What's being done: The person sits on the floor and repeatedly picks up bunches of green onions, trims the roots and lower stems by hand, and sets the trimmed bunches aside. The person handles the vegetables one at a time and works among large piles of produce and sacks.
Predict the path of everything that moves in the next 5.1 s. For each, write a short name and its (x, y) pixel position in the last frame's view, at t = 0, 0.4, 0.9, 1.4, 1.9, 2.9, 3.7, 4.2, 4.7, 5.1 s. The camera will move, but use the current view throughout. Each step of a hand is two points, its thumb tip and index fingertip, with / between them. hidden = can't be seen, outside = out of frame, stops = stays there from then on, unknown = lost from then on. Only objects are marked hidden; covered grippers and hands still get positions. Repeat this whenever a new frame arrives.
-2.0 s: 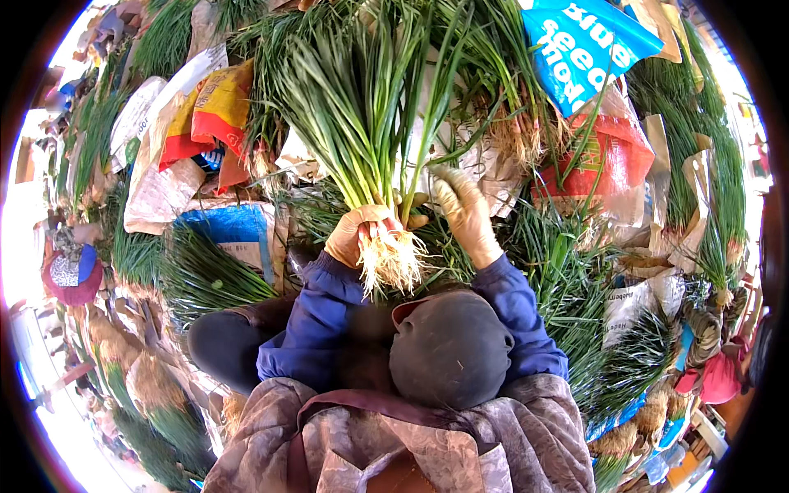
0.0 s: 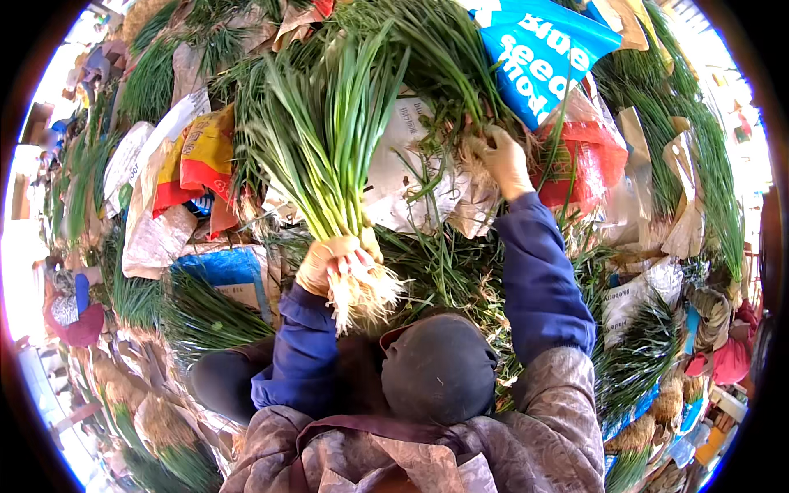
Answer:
large bunch of green onions: (330, 179) (316, 189) (332, 192) (325, 213) (327, 230) (291, 168) (295, 204) (272, 177) (285, 188) (327, 208)
thin green onion stalk: (456, 89) (411, 121) (425, 166) (419, 160) (425, 184) (390, 145) (605, 330) hidden hidden hidden
single green onion: hidden hidden hidden hidden hidden hidden hidden hidden (421, 63) (371, 173)
left hand: (348, 243)/(363, 221) (329, 245)/(351, 225) (351, 239)/(367, 228) (337, 273)/(358, 252) (344, 291)/(362, 267) (284, 222)/(311, 200) (302, 241)/(334, 223) (283, 238)/(313, 202) (299, 234)/(326, 214) (334, 253)/(358, 242)
right hand: (472, 142)/(480, 129) (438, 202)/(445, 194) (454, 203)/(464, 183) (409, 205)/(407, 201) (392, 254)/(404, 252) (450, 156)/(446, 147) (576, 381)/(580, 378) (519, 327)/(521, 331) (464, 113)/(457, 111) (387, 248)/(399, 244)

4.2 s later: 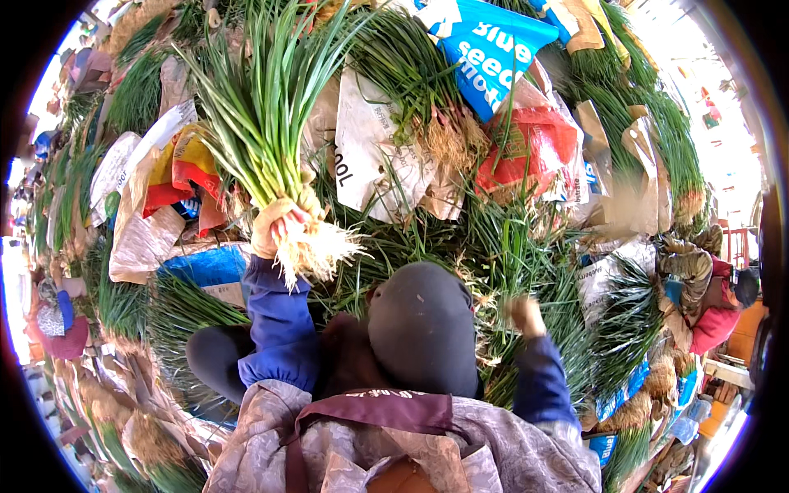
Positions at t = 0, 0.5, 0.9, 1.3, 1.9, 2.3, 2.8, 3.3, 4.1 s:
large bunch of green onions: (274, 154) (279, 172) (316, 187) (306, 192) (279, 199) (296, 196) (297, 198) (315, 181) (170, 328)
single green onion: hidden (395, 68) (354, 159) (343, 157) (319, 166) hidden hidden hidden hidden
left hand: (281, 204)/(306, 179) (292, 211)/(315, 196) (323, 225)/(344, 217) (320, 240)/(335, 247) (279, 241)/(306, 225) (295, 239)/(320, 231) (299, 235)/(331, 210) (341, 204)/(363, 192) (171, 370)/(188, 311)
right hand: (498, 307)/(501, 312) (431, 107)/(427, 106) (370, 222)/(380, 221) (341, 213)/(336, 205) (414, 239)/(423, 233) (332, 227)/(334, 222) (359, 234)/(362, 235) (397, 229)/(394, 202) (292, 165)/(296, 154)

